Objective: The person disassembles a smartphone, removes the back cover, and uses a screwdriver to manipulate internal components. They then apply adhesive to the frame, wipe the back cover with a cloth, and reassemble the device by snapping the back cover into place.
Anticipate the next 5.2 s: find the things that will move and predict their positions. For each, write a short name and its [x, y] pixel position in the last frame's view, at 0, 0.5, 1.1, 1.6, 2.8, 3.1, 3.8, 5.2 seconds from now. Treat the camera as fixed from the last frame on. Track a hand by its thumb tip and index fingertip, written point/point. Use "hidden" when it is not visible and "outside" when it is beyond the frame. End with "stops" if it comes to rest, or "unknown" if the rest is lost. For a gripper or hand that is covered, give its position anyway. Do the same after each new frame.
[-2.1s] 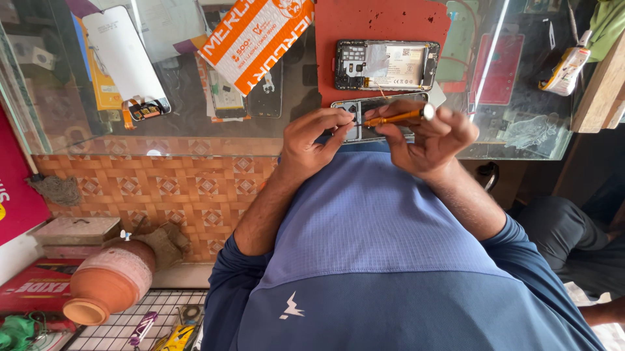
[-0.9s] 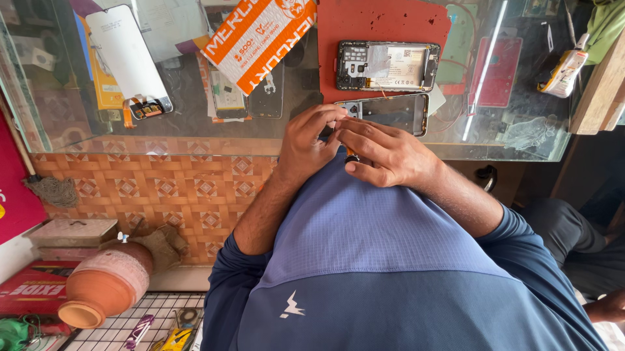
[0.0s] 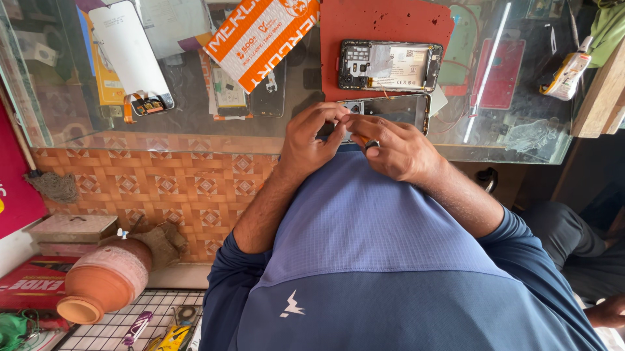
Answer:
orange precision screwdriver: [363, 141] [358, 74] [355, 70] [355, 67] [476, 28] [504, 19] [532, 55] [532, 55]
mint green phone back cover: [388, 112] [388, 112] [388, 112] [388, 112] [388, 112] [394, 110] [416, 98] [387, 67]
left hand: [344, 120]/[340, 115] [330, 94]/[338, 77] [325, 95]/[334, 79] [328, 92]/[331, 71] [315, 90]/[302, 60] [345, 144]/[347, 112] [342, 100]/[339, 83] [344, 99]/[345, 66]
right hand: [354, 136]/[365, 143] [361, 77]/[371, 73] [359, 75]/[362, 68] [346, 73]/[366, 60] [341, 63]/[363, 43] [501, 38]/[520, 17] [445, 93]/[451, 71] [410, 103]/[426, 44]

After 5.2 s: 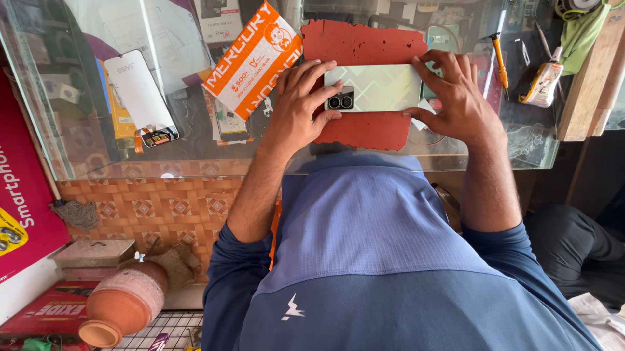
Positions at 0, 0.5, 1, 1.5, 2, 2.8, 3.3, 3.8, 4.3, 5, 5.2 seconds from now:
mint green phone back cover: [373, 89] [373, 86] [376, 86] [390, 85] [383, 111] [371, 101] [372, 105] [373, 101] [377, 102] [383, 99] [377, 105]
opened smartphone body: hidden hidden hidden hidden hidden [375, 116] [376, 118] [376, 112] [381, 110] [387, 106] [382, 111]
red work mat: [362, 83] [362, 83] [362, 83] [385, 105] [374, 112] [370, 116] stops
orange and white Mercury box: [254, 61] [254, 61] [254, 61] [273, 69] [263, 67] stops
left hand: [341, 116]/[340, 86] [341, 116]/[339, 85] [344, 119]/[347, 82] [361, 116]/[364, 77] [354, 142]/[356, 106] [352, 117]/[356, 100] [363, 123]/[363, 100] [365, 107]/[365, 101] [372, 113]/[368, 98] [371, 110]/[366, 98] [355, 120]/[350, 99]
right hand: [404, 116]/[414, 61] [405, 118]/[415, 64] [404, 114]/[420, 59] [404, 75]/[429, 27] [397, 106]/[416, 59] [397, 109]/[392, 100] [393, 112]/[388, 101] [386, 106]/[383, 99] [390, 106]/[391, 97] [403, 106]/[406, 85] [411, 102]/[414, 91]

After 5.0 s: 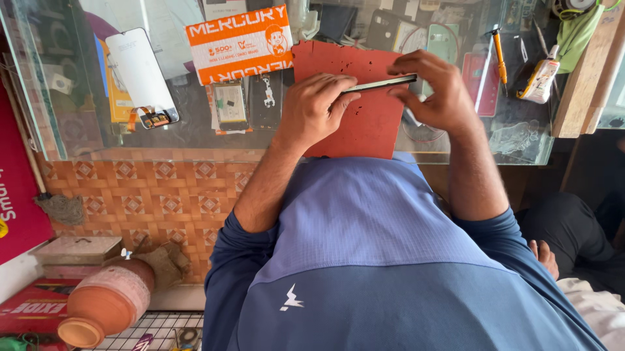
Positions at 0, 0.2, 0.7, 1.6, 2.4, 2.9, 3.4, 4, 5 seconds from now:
mint green phone back cover: [369, 85] [364, 91] [355, 91] [360, 89] [355, 96] [368, 89] [365, 93] [360, 92] [332, 103]
opened smartphone body: [369, 88] [364, 94] [355, 94] [362, 92] [355, 100] [369, 93] [365, 97] [361, 95] [332, 107]
left hand: [356, 96]/[351, 83] [340, 105]/[335, 83] [324, 99]/[328, 85] [344, 101]/[351, 79] [347, 100]/[347, 92] [340, 102]/[353, 85] [350, 99]/[356, 91] [341, 99]/[346, 89] [320, 113]/[316, 93]
right hand: [389, 92]/[392, 70] [398, 89]/[400, 77] [386, 100]/[388, 78] [383, 106]/[382, 78] [368, 101]/[365, 88] [390, 99]/[388, 77] [371, 103]/[371, 87] [372, 99]/[371, 87] [348, 107]/[352, 95]

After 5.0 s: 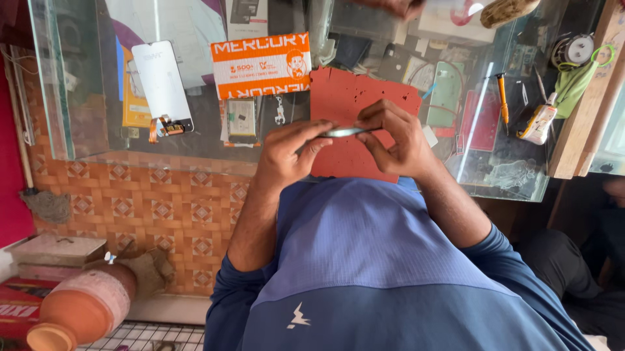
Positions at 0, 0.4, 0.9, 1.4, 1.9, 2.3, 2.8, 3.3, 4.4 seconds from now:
mint green phone back cover: [344, 132] [360, 141] [366, 142] [369, 138] [367, 137] [363, 141] [374, 134] [372, 136] [334, 121]
opened smartphone body: [344, 136] [354, 140] [367, 146] [370, 141] [366, 143] [364, 145] [375, 138] [373, 142] hidden
left hand: [332, 140]/[330, 122] [345, 143]/[352, 130] [357, 148]/[364, 133] [356, 140]/[363, 130] [363, 142]/[365, 127] [351, 151]/[356, 136] [348, 141]/[363, 129] [352, 141]/[359, 131] [308, 111]/[319, 78]
right hand: [358, 136]/[364, 126] [367, 141]/[370, 134] [374, 143]/[380, 138] [372, 147]/[380, 134] [377, 137]/[384, 134] [378, 159]/[382, 137] [388, 141]/[394, 135] [395, 145]/[394, 139] [348, 166]/[350, 143]

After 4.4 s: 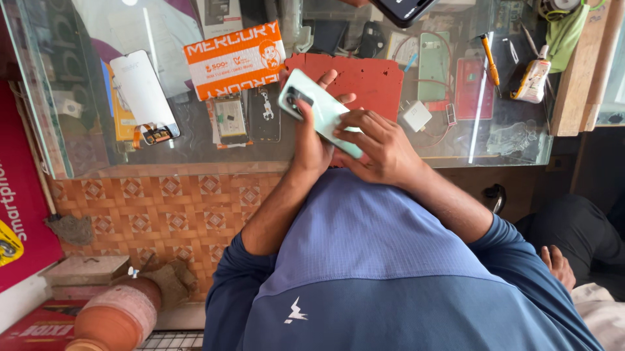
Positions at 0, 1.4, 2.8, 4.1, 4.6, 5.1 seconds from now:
mint green phone back cover: [323, 113] [321, 97] [442, 59] stops
opened smartphone body: hidden [324, 120] [339, 111] [357, 118] [358, 114] [368, 110]
left hand: [294, 106]/[304, 70] [275, 98]/[299, 59] [292, 94]/[345, 67] [317, 119]/[313, 122] [302, 111]/[296, 123] [320, 115]/[310, 104]
right hand: [343, 156]/[340, 133] [358, 132]/[349, 116] [464, 76]/[481, 64] [375, 150]/[363, 92] [368, 144]/[366, 96] [381, 137]/[374, 94]

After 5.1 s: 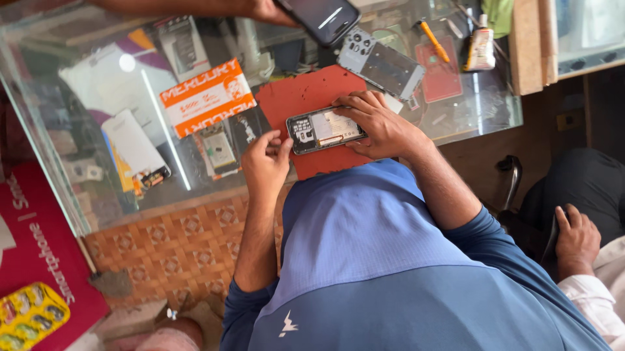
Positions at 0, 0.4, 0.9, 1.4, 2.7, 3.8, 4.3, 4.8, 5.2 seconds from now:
opened smartphone body: [329, 128] [345, 116] [345, 127] [345, 127] [345, 127] [345, 127] [345, 127] [320, 124] [289, 131]
yellow and black glue tube: hidden hidden [476, 54] [468, 64] [346, 154] [389, 120] [383, 109] [378, 99] [345, 112]
left hand: [290, 140]/[279, 132] [290, 131]/[283, 125] [282, 127]/[281, 129] [282, 123]/[280, 130] [342, 151]/[345, 159] [311, 154]/[316, 154] [330, 148]/[325, 123] [292, 150]/[281, 135] [259, 153]/[248, 145]
right hand: [352, 148]/[334, 111] [359, 135]/[354, 94] [464, 53]/[498, 33] [477, 82]/[484, 64] [354, 166]/[353, 151] [388, 129]/[385, 116] [426, 100]/[440, 104] [376, 106]/[374, 85] [346, 118]/[343, 110]

